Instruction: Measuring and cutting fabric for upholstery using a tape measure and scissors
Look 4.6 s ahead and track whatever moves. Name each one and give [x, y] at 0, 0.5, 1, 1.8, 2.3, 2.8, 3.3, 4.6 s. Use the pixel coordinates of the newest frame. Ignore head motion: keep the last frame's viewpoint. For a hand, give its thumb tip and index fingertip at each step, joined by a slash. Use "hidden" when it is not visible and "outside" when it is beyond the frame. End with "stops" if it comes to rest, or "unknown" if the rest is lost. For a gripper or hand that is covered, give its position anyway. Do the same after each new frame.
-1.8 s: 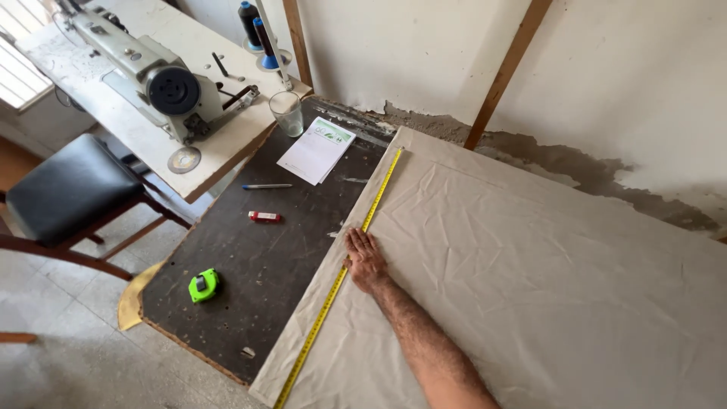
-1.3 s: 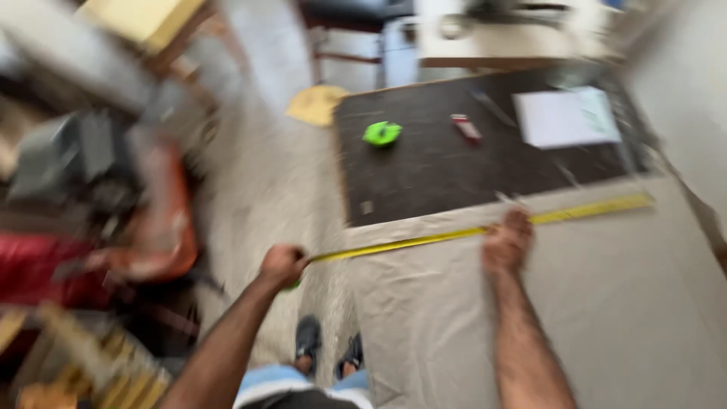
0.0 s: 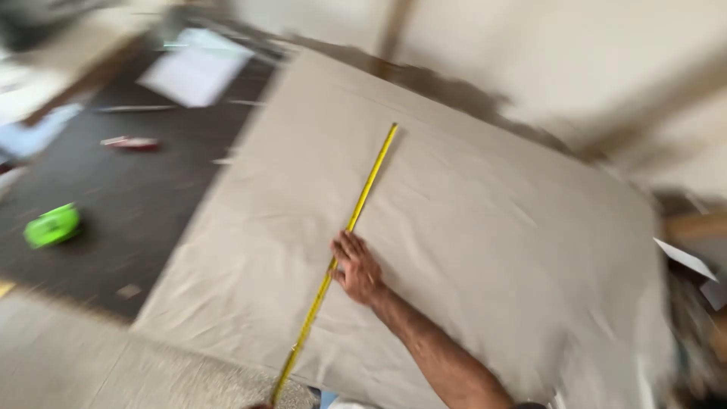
green tape measure with yellow blade: [334, 265] [476, 330] [504, 319] [502, 326] [502, 323] outside [386, 309] [386, 309]
large steel scissors: hidden outside outside outside outside [593, 408] outside outside
beige fabric sheet: [420, 239] [420, 239] [420, 239] [420, 239] [420, 239] [420, 239] [420, 239] [425, 255]
right hand: [327, 274]/[331, 244] [468, 325]/[478, 299] [496, 307]/[501, 281] [495, 301]/[498, 278] [498, 299]/[503, 276] outside outside outside

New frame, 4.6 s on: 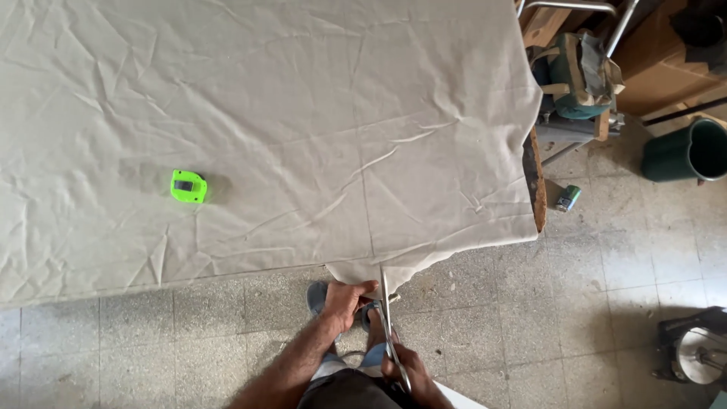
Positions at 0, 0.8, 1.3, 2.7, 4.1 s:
large steel scissors: [389, 327] [378, 305] [376, 292] [372, 267] [362, 196]
beige fabric sheet: [250, 119] [223, 128] [211, 123] [230, 102] [223, 105]
left hand: [376, 284]/[368, 276] [373, 288]/[365, 275] [370, 288]/[369, 278] [369, 272]/[376, 259] [360, 272]/[372, 275]
right hand: [385, 366]/[390, 371] [358, 330]/[369, 338] [358, 316]/[364, 321] [359, 291]/[354, 293] [346, 210]/[356, 229]

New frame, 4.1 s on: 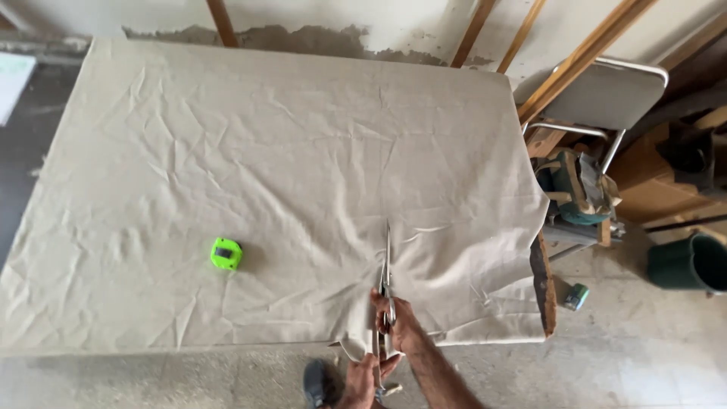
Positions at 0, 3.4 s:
large steel scissors: [386, 281] [386, 165]
right hand: [370, 292]/[377, 312] [369, 158]/[378, 176]

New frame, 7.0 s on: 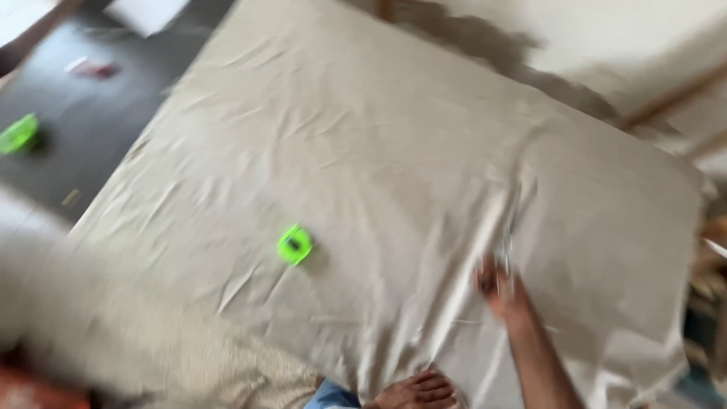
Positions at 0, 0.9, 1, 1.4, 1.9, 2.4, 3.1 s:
large steel scissors: [507, 256] outside outside outside outside outside [365, 403]
beige fabric sheet: [381, 216] [401, 239] [397, 236] [396, 239] [398, 233] [392, 246] [389, 253]
left hand: outside/[452, 399] outside/[391, 403] outside/[391, 402] outside/[391, 406] outside/[391, 407] outside outside
right hand: [492, 257]/[495, 273] outside outside outside outside outside outside

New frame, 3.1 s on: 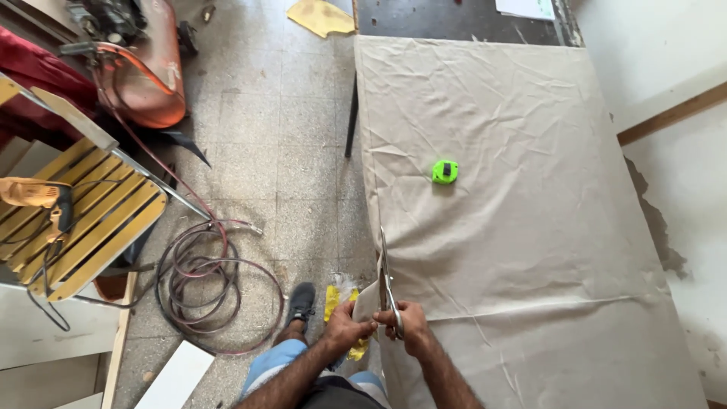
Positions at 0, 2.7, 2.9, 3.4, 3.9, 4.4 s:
large steel scissors: [389, 282] [376, 152] [374, 157] [372, 150] [370, 142] [367, 106]
beige fabric sheet: [511, 227] hidden hidden [497, 188] [500, 187] [494, 181]
right hand: [374, 318]/[383, 316] [362, 172]/[370, 182] [357, 176]/[374, 182] [356, 166]/[367, 175] [355, 158]/[369, 162] [352, 122]/[362, 130]

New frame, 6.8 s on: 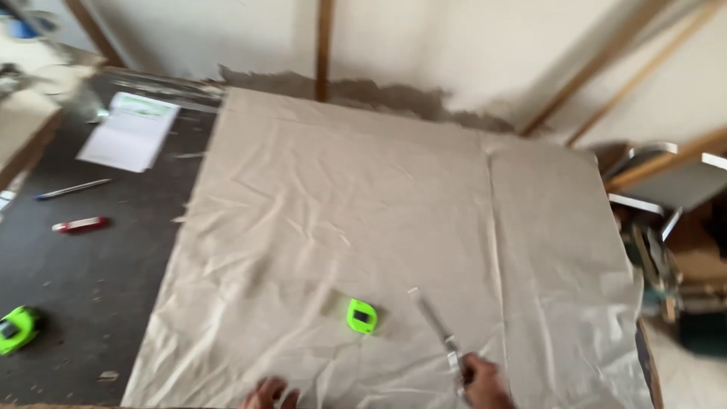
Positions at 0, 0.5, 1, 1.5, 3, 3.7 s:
green tape measure with yellow blade: [361, 316] [343, 301] hidden hidden hidden hidden
large steel scissors: [448, 343] [503, 312] [525, 206] [519, 165] [479, 156] [451, 146]
beige fabric sheet: [386, 256] [386, 256] [401, 210] [413, 210] [354, 219] [338, 232]
left hand: [296, 390]/[284, 387] [345, 312]/[353, 292] [492, 208]/[484, 185] [512, 182]/[493, 146] [513, 182]/[491, 155] [515, 184]/[493, 156]
right hand: [460, 375]/[461, 374] [492, 344]/[520, 346] [533, 211]/[536, 231] [523, 171]/[526, 174] [497, 171]/[503, 156] [469, 161]/[477, 141]

